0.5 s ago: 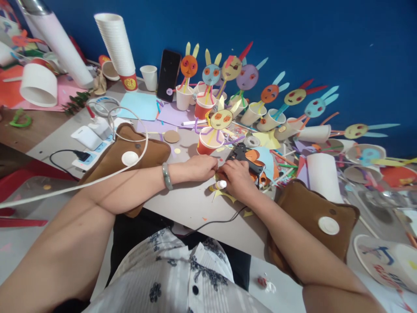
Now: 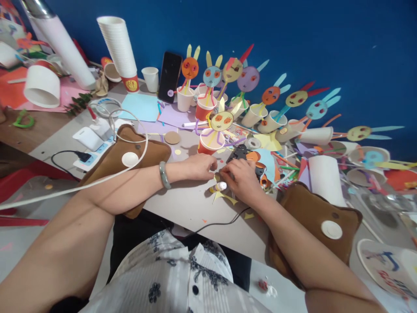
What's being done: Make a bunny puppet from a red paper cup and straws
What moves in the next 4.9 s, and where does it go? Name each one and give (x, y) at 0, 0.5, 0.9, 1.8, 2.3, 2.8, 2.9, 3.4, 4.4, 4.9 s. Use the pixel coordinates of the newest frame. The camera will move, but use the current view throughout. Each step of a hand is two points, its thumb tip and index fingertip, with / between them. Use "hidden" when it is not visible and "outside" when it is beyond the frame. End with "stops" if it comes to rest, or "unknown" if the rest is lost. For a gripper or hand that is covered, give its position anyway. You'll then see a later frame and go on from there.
left hand: (211, 174)/(214, 172) (210, 175)/(212, 173) (216, 177)/(218, 170) (222, 171)/(216, 172) (220, 172)/(216, 172) (217, 174)/(216, 173) (218, 174)/(216, 173) (219, 174)/(216, 174) (221, 176)/(216, 174) (222, 173)/(215, 173)

